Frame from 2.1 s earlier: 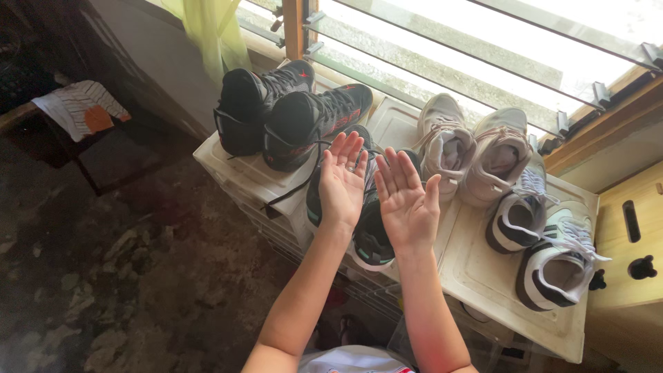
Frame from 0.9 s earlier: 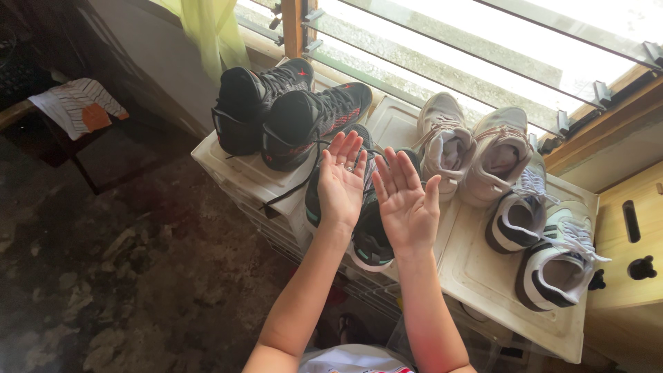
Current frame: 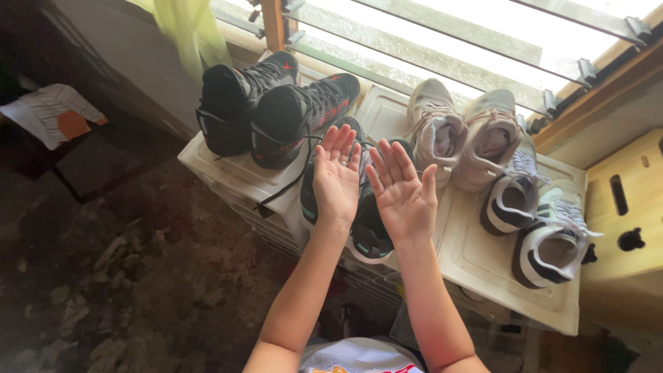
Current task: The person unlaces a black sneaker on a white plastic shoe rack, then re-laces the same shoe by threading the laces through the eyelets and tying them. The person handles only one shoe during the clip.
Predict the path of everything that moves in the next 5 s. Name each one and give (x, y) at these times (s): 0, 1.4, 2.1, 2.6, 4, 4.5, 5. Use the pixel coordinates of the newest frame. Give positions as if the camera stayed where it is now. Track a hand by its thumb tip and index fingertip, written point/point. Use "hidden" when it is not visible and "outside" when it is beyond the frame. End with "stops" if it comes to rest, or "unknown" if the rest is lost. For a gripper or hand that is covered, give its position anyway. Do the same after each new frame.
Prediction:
black sneaker with teal accents: (374, 214) (374, 214) (383, 199) (408, 210) (356, 164) (359, 180) (362, 182)
black shoelace: hidden (394, 182) (393, 175) (402, 186) (371, 166) (392, 176) (421, 198)
left hand: (317, 148)/(335, 129) (392, 168)/(392, 160) (350, 164)/(356, 154) (322, 156)/(319, 140) (352, 144)/(281, 93) (402, 213)/(388, 193) (393, 199)/(389, 189)
right hand: (437, 165)/(395, 144) (397, 204)/(394, 191) (513, 177)/(515, 176) (613, 213)/(591, 208) (403, 174)/(402, 154) (405, 196)/(401, 175) (436, 196)/(428, 180)

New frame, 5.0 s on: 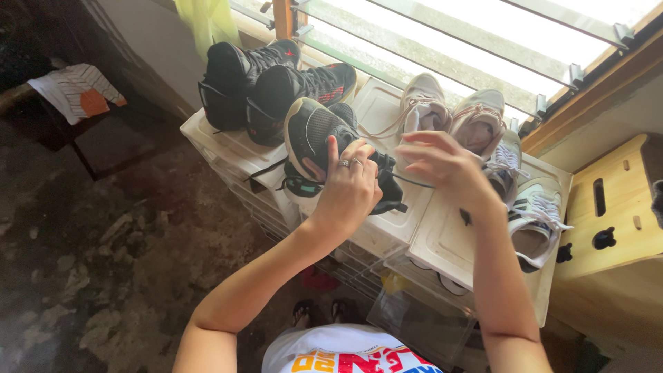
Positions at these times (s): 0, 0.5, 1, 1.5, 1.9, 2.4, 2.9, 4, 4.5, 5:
black sneaker with teal accents: (342, 153) (337, 153) (330, 156) (331, 157) (335, 152) (327, 156) (333, 159) (332, 164) (331, 159) (331, 158)
black shoelace: (399, 176) (385, 157) (396, 144) (396, 175) (380, 158) (374, 162) (356, 178) (360, 214) stops
left hand: (373, 176)/(369, 165) (385, 193)/(374, 176) (340, 215)/(323, 208) (375, 183)/(365, 173) (379, 174)/(372, 169) (372, 176)/(356, 163) (335, 193)/(332, 192) (364, 169)/(367, 160) (374, 166)/(371, 156) (373, 164)/(368, 157)
right hand: (414, 175)/(406, 159) (393, 154)/(389, 151) (459, 84)/(453, 90) (410, 161)/(401, 152) (388, 164)/(387, 157) (379, 174)/(383, 167) (381, 171)/(386, 164) (371, 198)/(363, 178) (379, 201)/(372, 200) (368, 237)/(364, 237)

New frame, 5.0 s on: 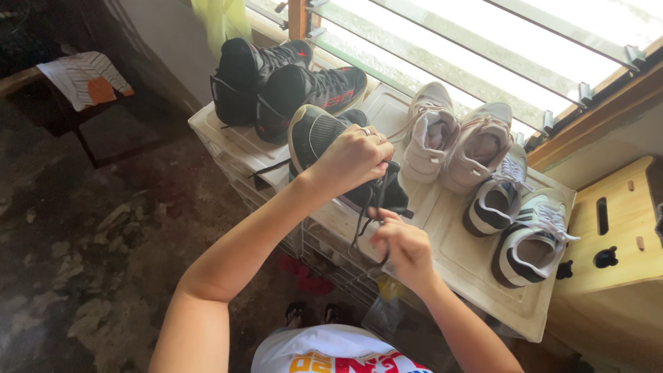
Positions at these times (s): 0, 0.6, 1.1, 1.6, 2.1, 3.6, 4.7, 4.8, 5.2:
black sneaker with teal accents: (345, 160) (340, 159) (340, 158) (343, 159) (346, 165) (349, 171) stops
black shoelace: (371, 212) (365, 203) (356, 150) (359, 152) (361, 154) (405, 166) (428, 187) (427, 196) (395, 162)
left hand: (386, 169)/(382, 161) (385, 155)/(377, 149) (377, 190)/(369, 178) (385, 209)/(372, 181) (383, 206)/(371, 181) (372, 211)/(366, 184) (375, 216)/(365, 188) (381, 209)/(369, 176) (378, 173)/(374, 166)
right hand: (377, 241)/(373, 241) (404, 214)/(399, 200) (384, 193)/(376, 179) (396, 186)/(388, 181) (388, 201)/(376, 176) (447, 148)/(446, 141) (475, 151)/(465, 141) (451, 158)/(442, 146) (394, 187)/(399, 180)

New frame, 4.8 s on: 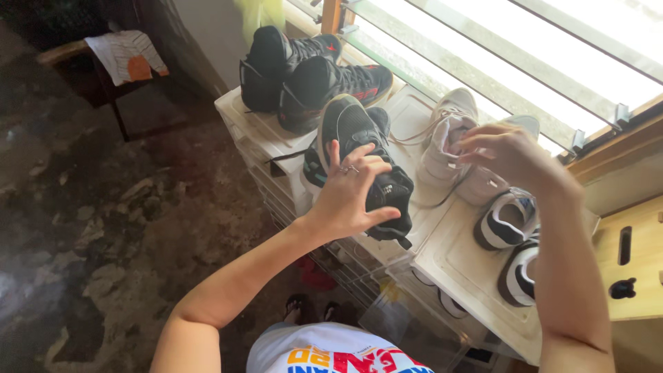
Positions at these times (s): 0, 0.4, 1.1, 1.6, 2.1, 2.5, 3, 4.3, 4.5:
black sneaker with teal accents: (365, 166) (369, 167) (372, 169) (381, 166) (384, 167) (384, 162) (386, 167) (395, 161) (396, 162)
black shoelace: (440, 201) (412, 162) (403, 161) (370, 197) (369, 203) (373, 140) (341, 114) (406, 155) (406, 154)
left hand: (393, 206)/(384, 172) (394, 171)/(390, 164) (386, 133)/(385, 125) (409, 154)/(406, 150) (411, 164)/(406, 159) (323, 58)/(322, 46) (417, 159)/(411, 151) (420, 189)/(409, 109) (416, 187)/(412, 112)
right hand: (469, 165)/(462, 152) (408, 186)/(414, 181) (409, 188)/(416, 188) (418, 180)/(424, 174) (420, 181)/(425, 175) (421, 179)/(426, 174) (421, 181)/(426, 174) (421, 166)/(411, 152) (415, 167)/(408, 154)

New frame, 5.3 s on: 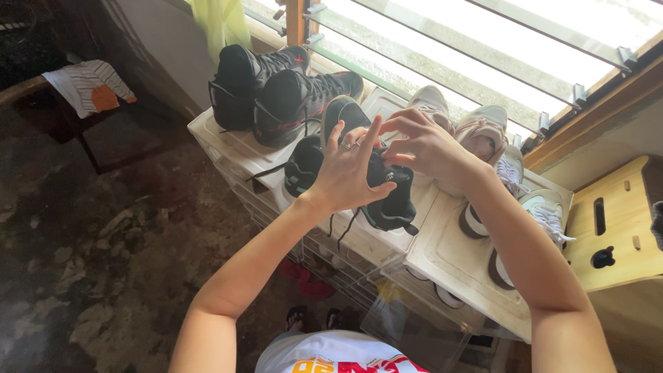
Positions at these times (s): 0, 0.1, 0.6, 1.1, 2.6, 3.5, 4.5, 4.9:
black shoelace: (381, 153) (380, 154) (380, 156) (397, 138) (378, 148) (377, 151) (378, 151) (373, 148)
left hand: (391, 187)/(374, 116) (390, 187)/(373, 116) (391, 189)/(368, 113) (390, 186)/(367, 110) (394, 189)/(362, 113) (394, 190)/(373, 133) (376, 173)/(374, 162) (373, 166)/(369, 158)
right hand: (388, 169)/(384, 153) (394, 163)/(392, 155) (398, 166)/(394, 146) (416, 131)/(418, 117) (395, 166)/(386, 154) (393, 162)/(386, 151) (390, 158)/(392, 152) (385, 164)/(389, 155)

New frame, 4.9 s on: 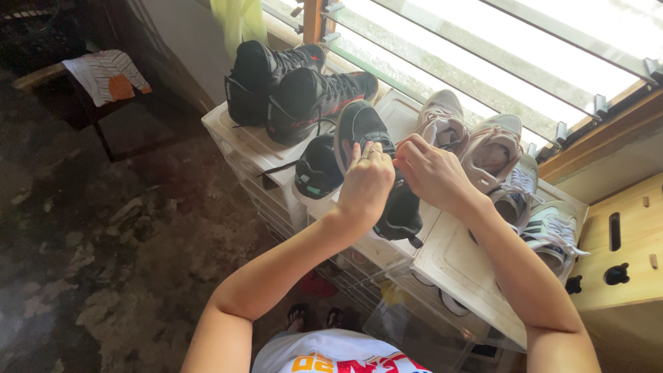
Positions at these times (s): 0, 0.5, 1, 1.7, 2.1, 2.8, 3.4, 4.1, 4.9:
black sneaker with teal accents: (379, 170) (383, 168) (384, 172) (362, 175) (360, 178) (384, 150) (364, 159) (374, 162) (382, 154)
black shoelace: (385, 150) (400, 148) (394, 162) (379, 162) (374, 158) (370, 124) (366, 141) (386, 152) (388, 144)
left hand: (384, 168)/(381, 160) (380, 166)/(376, 157) (394, 146)/(387, 144) (368, 135)/(368, 131) (364, 135)/(363, 140) (333, 90)/(322, 90) (340, 106)/(340, 101) (377, 126)/(376, 115) (375, 166)/(375, 137)
right hand: (397, 166)/(402, 158) (418, 138)/(416, 139) (406, 163)/(421, 166) (398, 183)/(395, 171) (380, 211)/(408, 198) (418, 184)/(422, 175) (403, 179)/(407, 171) (412, 183)/(415, 177) (413, 181)/(413, 173)

